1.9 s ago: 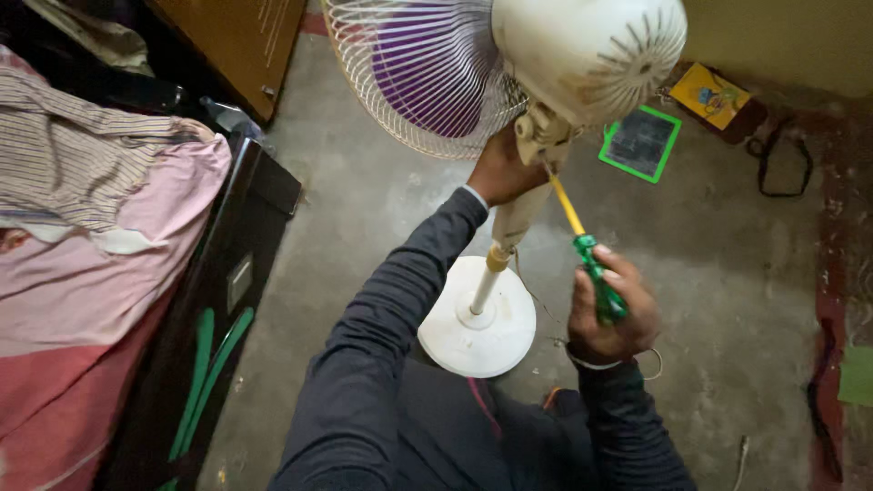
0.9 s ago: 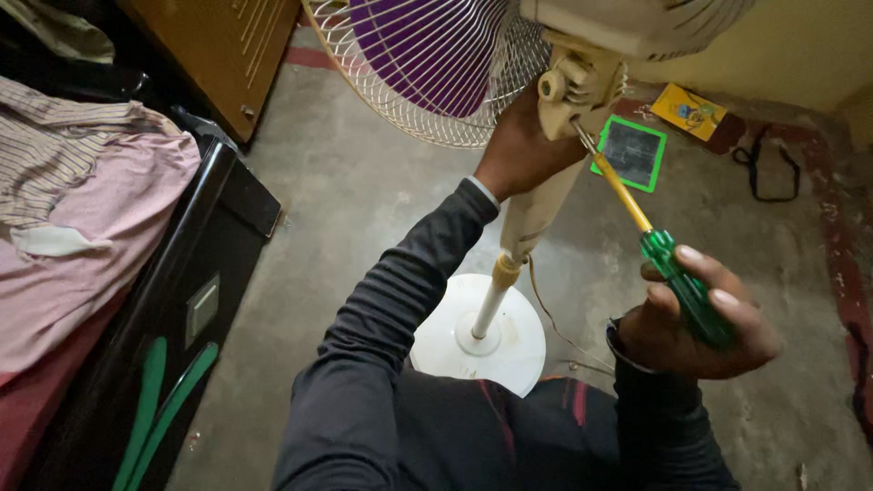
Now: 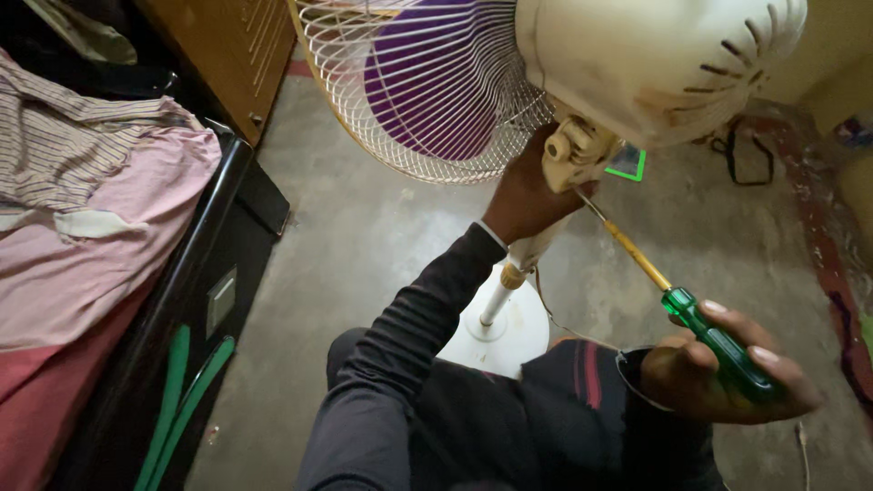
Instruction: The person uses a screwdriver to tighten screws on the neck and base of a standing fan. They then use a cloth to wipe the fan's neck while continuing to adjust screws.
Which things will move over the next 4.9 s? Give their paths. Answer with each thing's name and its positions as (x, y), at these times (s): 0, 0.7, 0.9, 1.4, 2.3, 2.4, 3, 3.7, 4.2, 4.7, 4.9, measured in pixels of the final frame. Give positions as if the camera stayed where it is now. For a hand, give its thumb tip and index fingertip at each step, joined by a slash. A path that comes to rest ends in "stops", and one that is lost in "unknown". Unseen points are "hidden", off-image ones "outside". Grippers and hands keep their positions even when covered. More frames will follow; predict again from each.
green-handled screwdriver: (686, 311) (680, 308) (663, 303) (639, 303) (675, 297) (692, 293) (661, 306) (661, 304) (685, 302) (658, 316) (637, 310)
yellow screwdriver shaft: (628, 245) (627, 242) (617, 239) (605, 246) (632, 243) (640, 242) (625, 249) (623, 247) (633, 242) (618, 257) (607, 254)
left hand: (595, 190)/(564, 122) (578, 203)/(542, 144) (577, 196)/(541, 126) (590, 189)/(546, 121) (596, 195)/(558, 126) (593, 197)/(561, 129) (606, 196)/(560, 130) (596, 196)/(559, 127) (598, 194)/(557, 129) (591, 196)/(552, 129) (602, 197)/(555, 130)
right hand: (697, 354)/(767, 350) (688, 346)/(747, 350) (670, 332)/(720, 334) (634, 323)/(654, 291) (673, 305)/(676, 312) (696, 295)/(706, 297) (650, 314)/(676, 290) (657, 316)/(684, 291) (694, 292)/(689, 289) (645, 324)/(675, 304) (624, 320)/(650, 300)

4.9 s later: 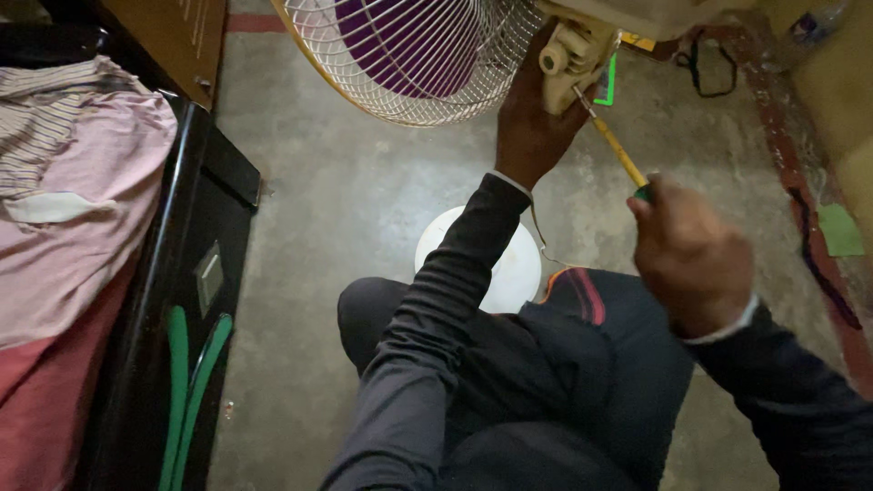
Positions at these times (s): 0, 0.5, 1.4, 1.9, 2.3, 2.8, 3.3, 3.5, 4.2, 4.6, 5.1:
green-handled screwdriver: (645, 194) (723, 203) (701, 157) (723, 142) (714, 146) (694, 159) (698, 177) (704, 196) (649, 211) (666, 182) (664, 174)
yellow screwdriver shaft: (614, 145) (677, 150) (655, 116) (668, 103) (665, 108) (651, 115) (652, 127) (670, 141) (614, 152) (620, 132) (618, 129)
right hand: (634, 205)/(657, 182) (713, 210)/(716, 185) (680, 160)/(698, 148) (710, 142)/(747, 126) (719, 138)/(705, 161) (706, 143)/(690, 164) (686, 184)/(682, 180) (697, 199)/(695, 181) (635, 219)/(645, 188) (650, 183)/(674, 175) (659, 182)/(651, 176)

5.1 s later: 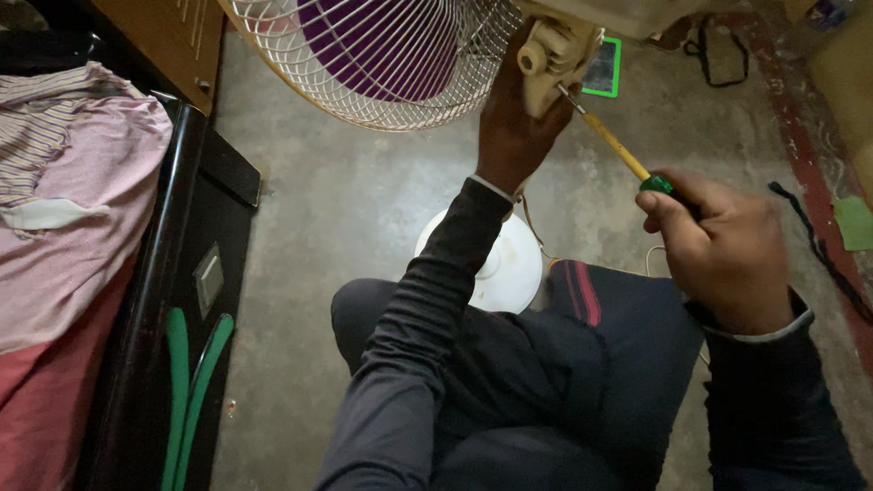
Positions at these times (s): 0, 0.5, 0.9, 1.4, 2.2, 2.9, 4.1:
green-handled screwdriver: (656, 185) (644, 191) (722, 237) (733, 176) (755, 54) (765, 16) (751, 4)
yellow screwdriver shaft: (608, 138) (604, 143) (697, 178) hidden hidden hidden hidden
left hand: (578, 91)/(532, 27) (579, 93)/(527, 27) (567, 119)/(528, 49) (565, 125)/(514, 57) (564, 126)/(520, 61) (559, 124)/(512, 63) (557, 124)/(509, 71)
right hand: (651, 195)/(643, 187) (649, 193)/(624, 194) (730, 254)/(720, 225) (707, 32)/outside (668, 82)/(757, 2) (672, 63)/outside (662, 41)/outside

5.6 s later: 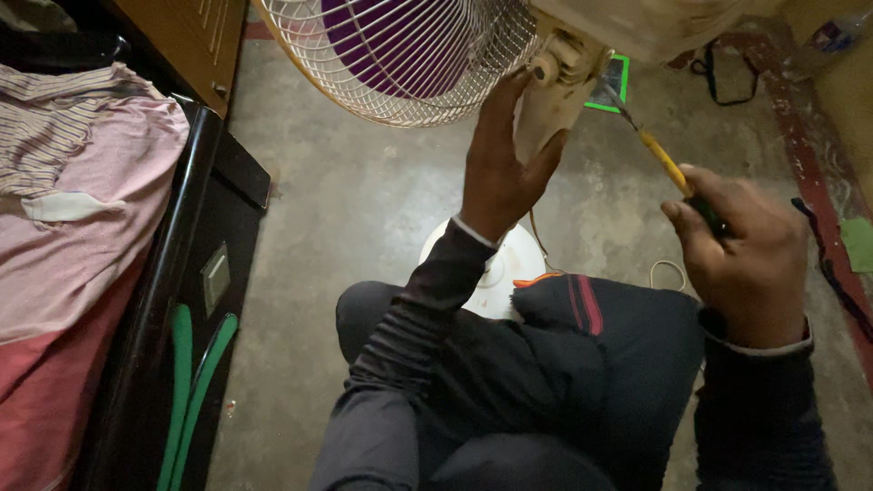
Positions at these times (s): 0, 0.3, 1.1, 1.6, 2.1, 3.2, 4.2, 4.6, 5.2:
green-handled screwdriver: (700, 207) (710, 176) (719, 167) (708, 163) (676, 211) (440, 168) (404, 315) (470, 260) (482, 256)
yellow screwdriver shaft: (652, 145) (660, 127) (664, 126) (657, 123) (640, 165) (458, 152) (106, 287) (388, 274) (405, 274)
white standing fan with purple blades: (563, 65) (568, 68) (575, 72) (576, 71) (538, 68) stops
left hand: (562, 136)/(524, 74) (577, 109)/(541, 47) (585, 116)/(555, 52) (585, 111)/(553, 50) (538, 146)/(498, 99) (442, 187)/(448, 148) (209, 258)/(207, 259) (357, 284)/(371, 258) (374, 287)/(388, 262)
right hand: (673, 207)/(689, 173) (685, 183)/(701, 147) (695, 181)/(713, 150) (696, 185)/(716, 143) (651, 212)/(665, 191) (557, 181)/(560, 171) (411, 327)/(410, 320) (477, 271)/(470, 250) (486, 265)/(482, 242)

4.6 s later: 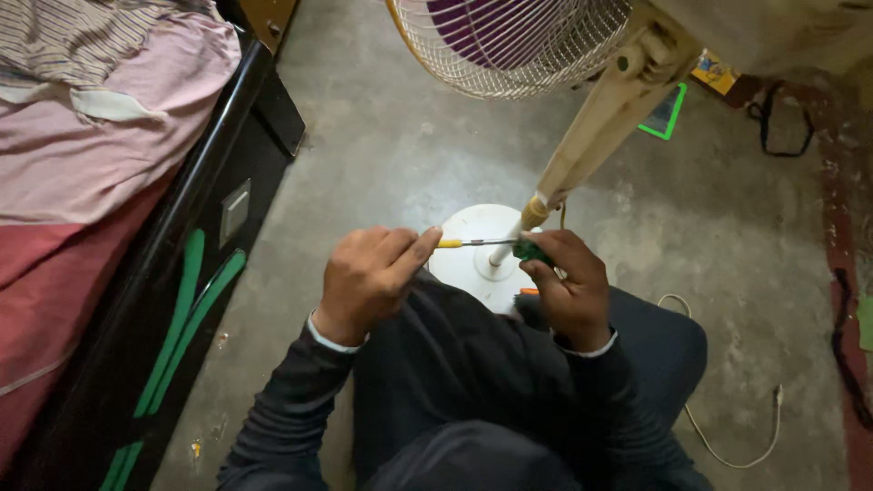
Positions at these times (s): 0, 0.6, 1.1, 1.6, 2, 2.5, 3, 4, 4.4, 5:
green-handled screwdriver: (527, 250) (539, 248) (540, 254) (531, 265) (535, 273) (539, 254) (463, 193) (487, 103) (480, 112) (483, 111)
yellow screwdriver shaft: (449, 244) (463, 249) (470, 252) (493, 262) (512, 268) (515, 201) (532, 149) (565, 73) (561, 82) (565, 86)
white standing fan with purple blades: (649, 57) (649, 57) (649, 57) (649, 57) (649, 57) (649, 57) (649, 57) (663, 53) (657, 59) (666, 63)
left hand: (415, 247)/(436, 224) (429, 254)/(450, 232) (450, 261)/(454, 248) (466, 274)/(478, 258) (486, 275)/(499, 255) (529, 276)/(500, 227) (472, 213)/(477, 171) (496, 120)/(497, 71) (497, 122)/(492, 102) (498, 127)/(477, 128)
right hand: (530, 263)/(529, 240) (540, 259)/(543, 235) (537, 258)/(544, 240) (529, 262)/(536, 252) (533, 278)/(539, 261) (532, 269)/(536, 249) (628, 156)/(687, 128) (615, 108)/(667, 37) (610, 112)/(658, 45) (647, 87)/(686, 45)

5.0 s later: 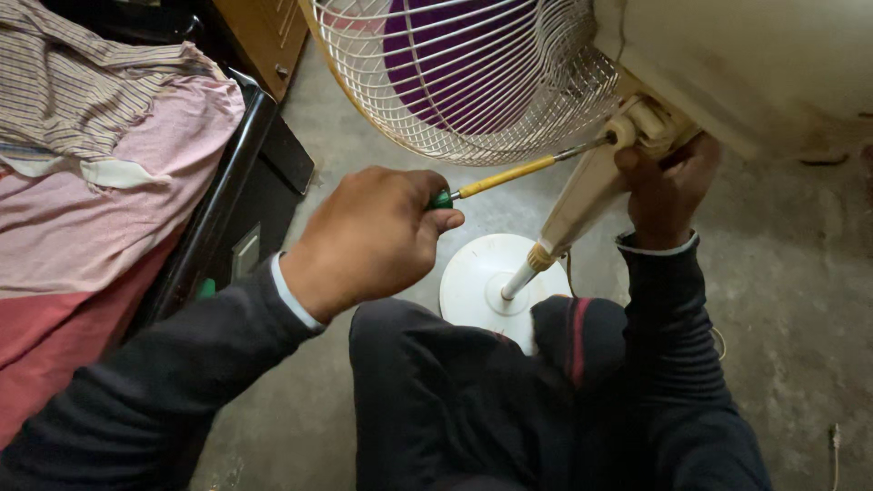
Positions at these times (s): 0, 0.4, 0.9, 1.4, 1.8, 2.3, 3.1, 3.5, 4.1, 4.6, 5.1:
green-handled screwdriver: (441, 199) (444, 210) (438, 211) (445, 205) (447, 213) (460, 272) (653, 207) (654, 206) (718, 191) (743, 166) (746, 165)
yellow screwdriver shaft: (525, 169) (524, 173) (520, 175) (525, 173) (525, 178) (545, 194) (698, 174) (702, 169) (815, 148) hidden hidden
left hand: (456, 217)/(437, 214) (456, 223)/(434, 213) (456, 228)/(431, 224) (460, 224)/(439, 218) (463, 235)/(458, 197) (507, 245)/(502, 204) (620, 163)/(630, 120) (623, 160)/(617, 116) (616, 161)/(614, 115) (621, 158)/(628, 115) (623, 158)/(619, 118)
right hand: (625, 148)/(668, 98) (623, 152)/(666, 101) (661, 139)/(684, 104) (633, 173)/(659, 174) (466, 252)/(447, 227) (466, 274)/(449, 252) (608, 198)/(634, 167) (610, 192)/(633, 164) (701, 171)/(718, 142) (713, 138)/(712, 138) (714, 143)/(715, 126)

